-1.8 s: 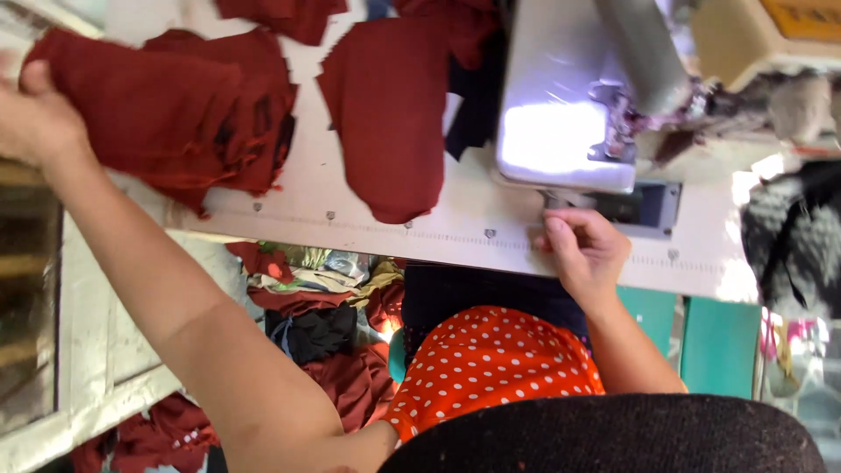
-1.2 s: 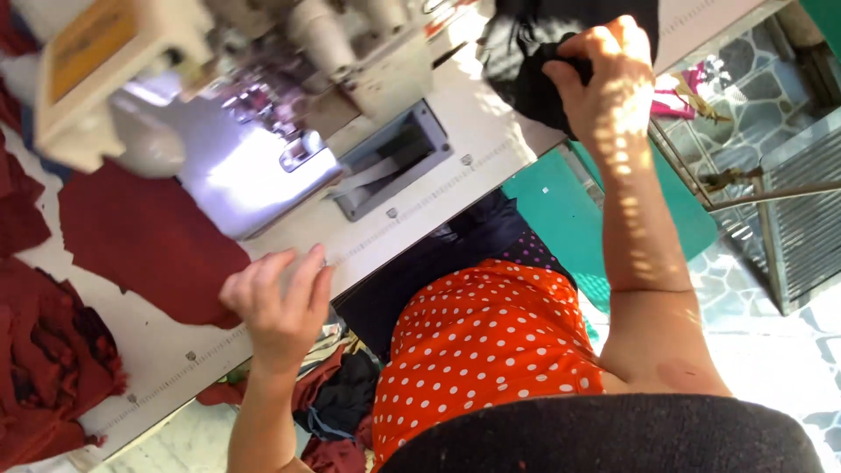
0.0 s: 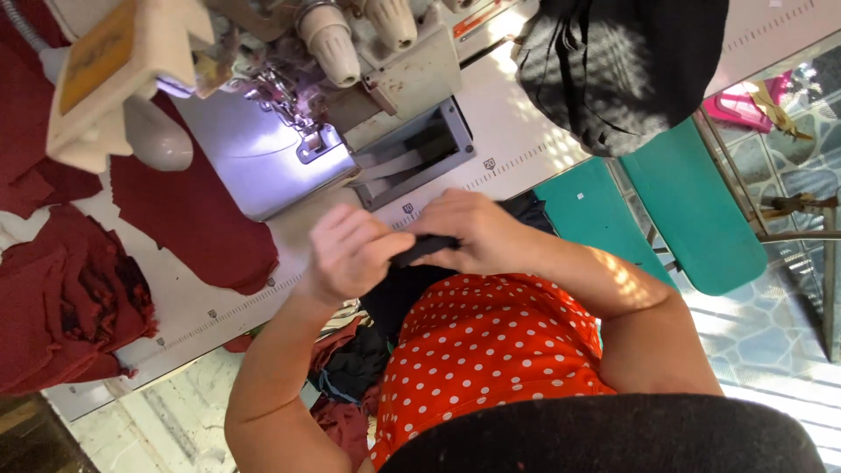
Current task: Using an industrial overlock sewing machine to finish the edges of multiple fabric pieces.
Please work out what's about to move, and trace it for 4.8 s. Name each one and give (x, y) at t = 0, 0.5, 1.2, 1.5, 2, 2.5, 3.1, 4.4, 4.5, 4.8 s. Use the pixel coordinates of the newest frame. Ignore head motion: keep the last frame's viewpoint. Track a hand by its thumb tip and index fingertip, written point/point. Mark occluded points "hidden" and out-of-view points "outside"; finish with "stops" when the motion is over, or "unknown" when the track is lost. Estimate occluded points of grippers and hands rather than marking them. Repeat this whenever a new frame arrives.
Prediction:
black fabric piece: (420, 250) (325, 223) (292, 203) (292, 203) (292, 203) (292, 203) (350, 192) hidden hidden hidden
maroon fabric piece: (195, 217) (195, 217) (174, 194) (175, 203) (312, 278) (344, 206) (339, 211) (313, 195) (316, 197) (322, 196)
left hand: (387, 234)/(410, 232) (311, 167)/(296, 175) (232, 218)/(210, 224) (235, 241)/(227, 252) (278, 286)/(266, 243) (281, 174)/(275, 173) (279, 167)/(288, 161) (295, 250)/(277, 213) (328, 270)/(318, 233) (334, 276)/(323, 260)
right hand: (406, 257)/(400, 230) (341, 247)/(377, 242) (406, 226)/(393, 212) (288, 278)/(275, 254) (316, 298)/(287, 256) (390, 203)/(383, 158) (382, 221)/(399, 234) (357, 252)/(359, 260) (361, 260)/(354, 263) (372, 268)/(364, 267)

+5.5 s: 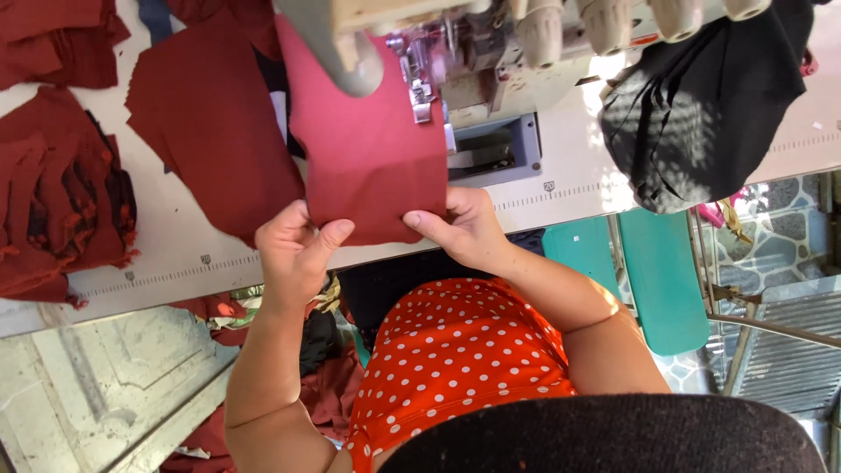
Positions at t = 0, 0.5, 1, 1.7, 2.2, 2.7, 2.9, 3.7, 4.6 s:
maroon fabric piece: (371, 138) (375, 134) (394, 116) (372, 114) (387, 95) (397, 41) (382, 55) (458, 133) outside
left hand: (350, 223)/(341, 214) (346, 193)/(329, 207) (352, 177)/(344, 181) (344, 187)/(342, 194) (404, 149)/(418, 143) (387, 103)/(394, 96) (356, 59)/(342, 90) (449, 143)/(454, 117) outside
right hand: (407, 215)/(403, 217) (402, 190)/(408, 204) (388, 179)/(391, 196) (377, 187)/(374, 199) (407, 172)/(414, 190) (405, 186)/(404, 188) (411, 192)/(407, 192) (415, 197)/(427, 210) (427, 188)/(423, 188)

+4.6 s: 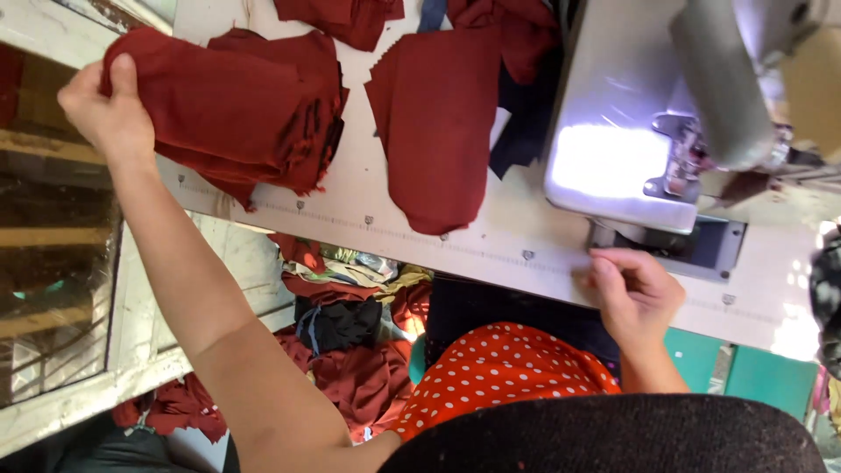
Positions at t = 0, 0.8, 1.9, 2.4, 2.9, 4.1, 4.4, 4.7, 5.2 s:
maroon fabric piece: (210, 108) (307, 132) stops
black fabric piece: hidden outside outside (694, 319) (598, 258) (598, 216) stops
maroon fabric piece: (440, 125) (440, 125) (440, 125) (440, 125) (440, 125) (439, 126) (450, 142) (502, 268) (610, 241)
left hand: (129, 61)/(139, 67) (602, 302)/(613, 281) (716, 300)/(738, 294) (680, 287)/(685, 259) (620, 207)/(622, 173) (462, 185)/(441, 179) (486, 255)/(459, 253) (499, 285)/(499, 200) (620, 187)/(615, 181)
right hand: (601, 257)/(596, 256) outside (791, 315)/(787, 327) (570, 342)/(577, 335) (575, 271)/(576, 256) (510, 303)/(498, 258) (487, 244)/(477, 214) (492, 290)/(487, 257) (606, 278)/(633, 250)

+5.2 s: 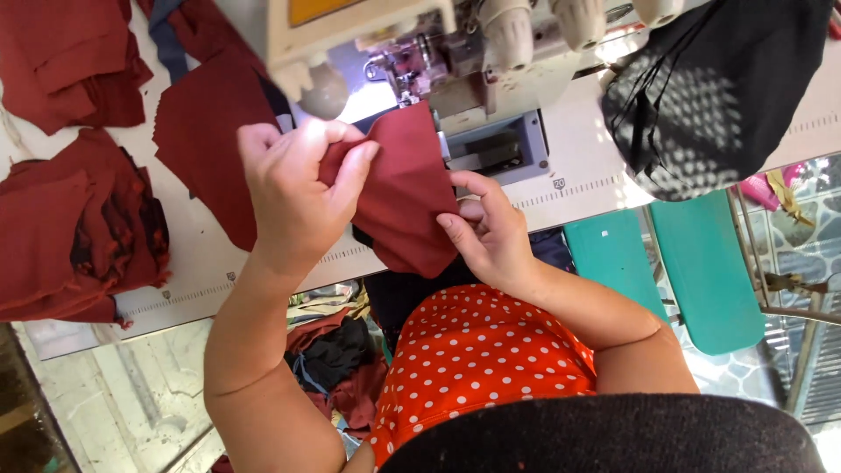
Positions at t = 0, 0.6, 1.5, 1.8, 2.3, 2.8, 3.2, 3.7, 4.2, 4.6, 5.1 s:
black fabric piece: (361, 234) (367, 222) hidden hidden hidden hidden hidden hidden (335, 79) (341, 69) (293, 119)
maroon fabric piece: (405, 191) (404, 194) (389, 165) (371, 139) (377, 176) (391, 179) (379, 166) (363, 149) (358, 149) (356, 145) (369, 130)
left hand: (372, 140)/(360, 138) (376, 135)/(391, 142) (357, 93)/(368, 83) (291, 134)/(272, 102) (374, 258)/(369, 227) (385, 274)/(379, 258) (367, 261)/(361, 259) (354, 217)/(348, 224) (377, 206)/(374, 209) (374, 204)/(374, 212) (390, 168)/(398, 157)
right hand: (447, 217)/(453, 181) (433, 225)/(450, 230) (434, 185)/(447, 200) (416, 204)/(421, 202) (416, 261)/(415, 266) (440, 272)/(438, 276) (428, 260)/(428, 265) (404, 207)/(407, 211) (395, 210)/(389, 200) (384, 202)/(382, 211) (412, 186)/(417, 200)

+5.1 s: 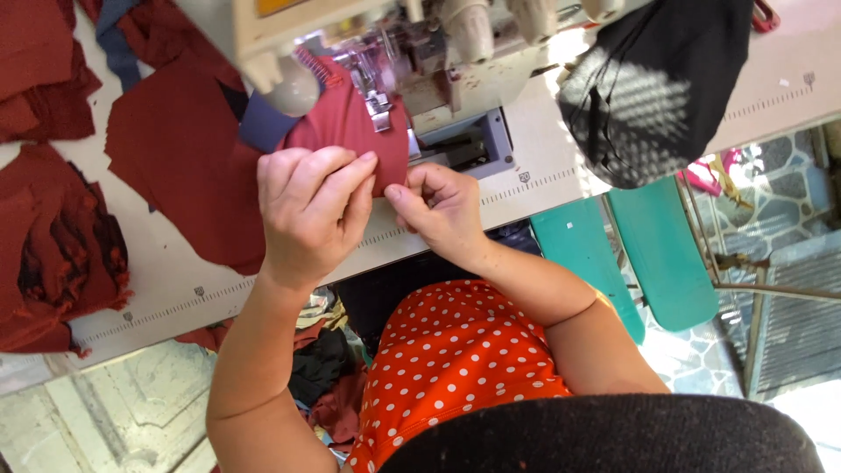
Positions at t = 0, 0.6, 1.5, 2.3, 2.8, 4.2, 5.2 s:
maroon fabric piece: (344, 131) (338, 69) (441, 158) outside (14, 259) stops
black fabric piece: hidden hidden hidden (601, 63) (632, 121) (384, 220) (363, 155)
maroon fabric piece: (184, 158) (184, 158) (184, 158) (184, 158) (184, 158) (184, 158) (222, 190)
left hand: (367, 169)/(374, 157) (324, 104)/(315, 114) (415, 156)/(431, 141) outside unknown
right hand: (388, 188)/(393, 201) (394, 190)/(394, 189) (413, 203)/(427, 218) (591, 103)/(591, 101) (620, 105)/(634, 108) (381, 245)/(383, 236) (304, 249)/(294, 236)

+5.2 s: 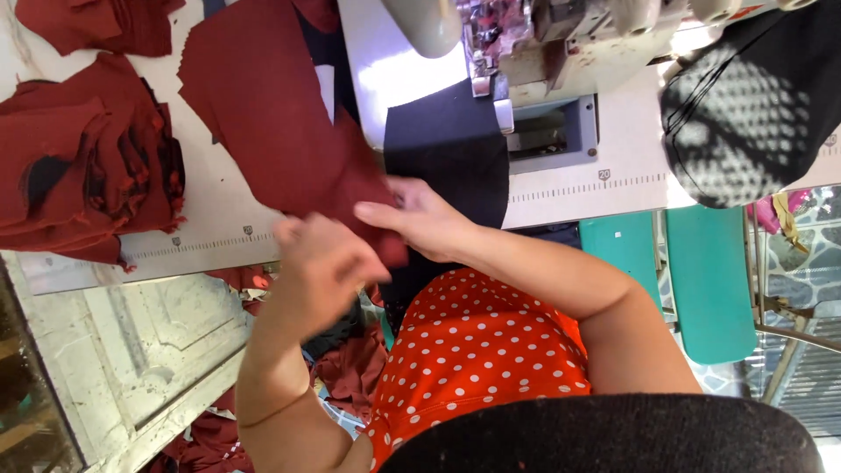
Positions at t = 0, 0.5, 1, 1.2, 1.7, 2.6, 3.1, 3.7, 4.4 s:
black fabric piece: (447, 151) (447, 151) (447, 151) (447, 151) (518, 174) (430, 7) hidden hidden hidden
maroon fabric piece: (296, 138) (432, 214) (460, 175) (456, 174) (447, 177) (411, 107) (417, 146) (437, 153) (417, 123)
left hand: (385, 256)/(365, 258) (421, 164)/(430, 163) (458, 116)/(453, 114) (461, 108)/(456, 104) (455, 114)/(458, 107) (343, 43)/outside (413, 229)/(404, 192) (420, 241)/(406, 230) (384, 200)/(373, 203)
right hand: (359, 213)/(349, 198) (458, 221)/(458, 166) (495, 211)/(515, 149) (483, 200)/(491, 168) (473, 219)/(499, 234) (477, 176)/(474, 175) (455, 248)/(448, 244) (465, 245)/(457, 248) (453, 205)/(448, 216)

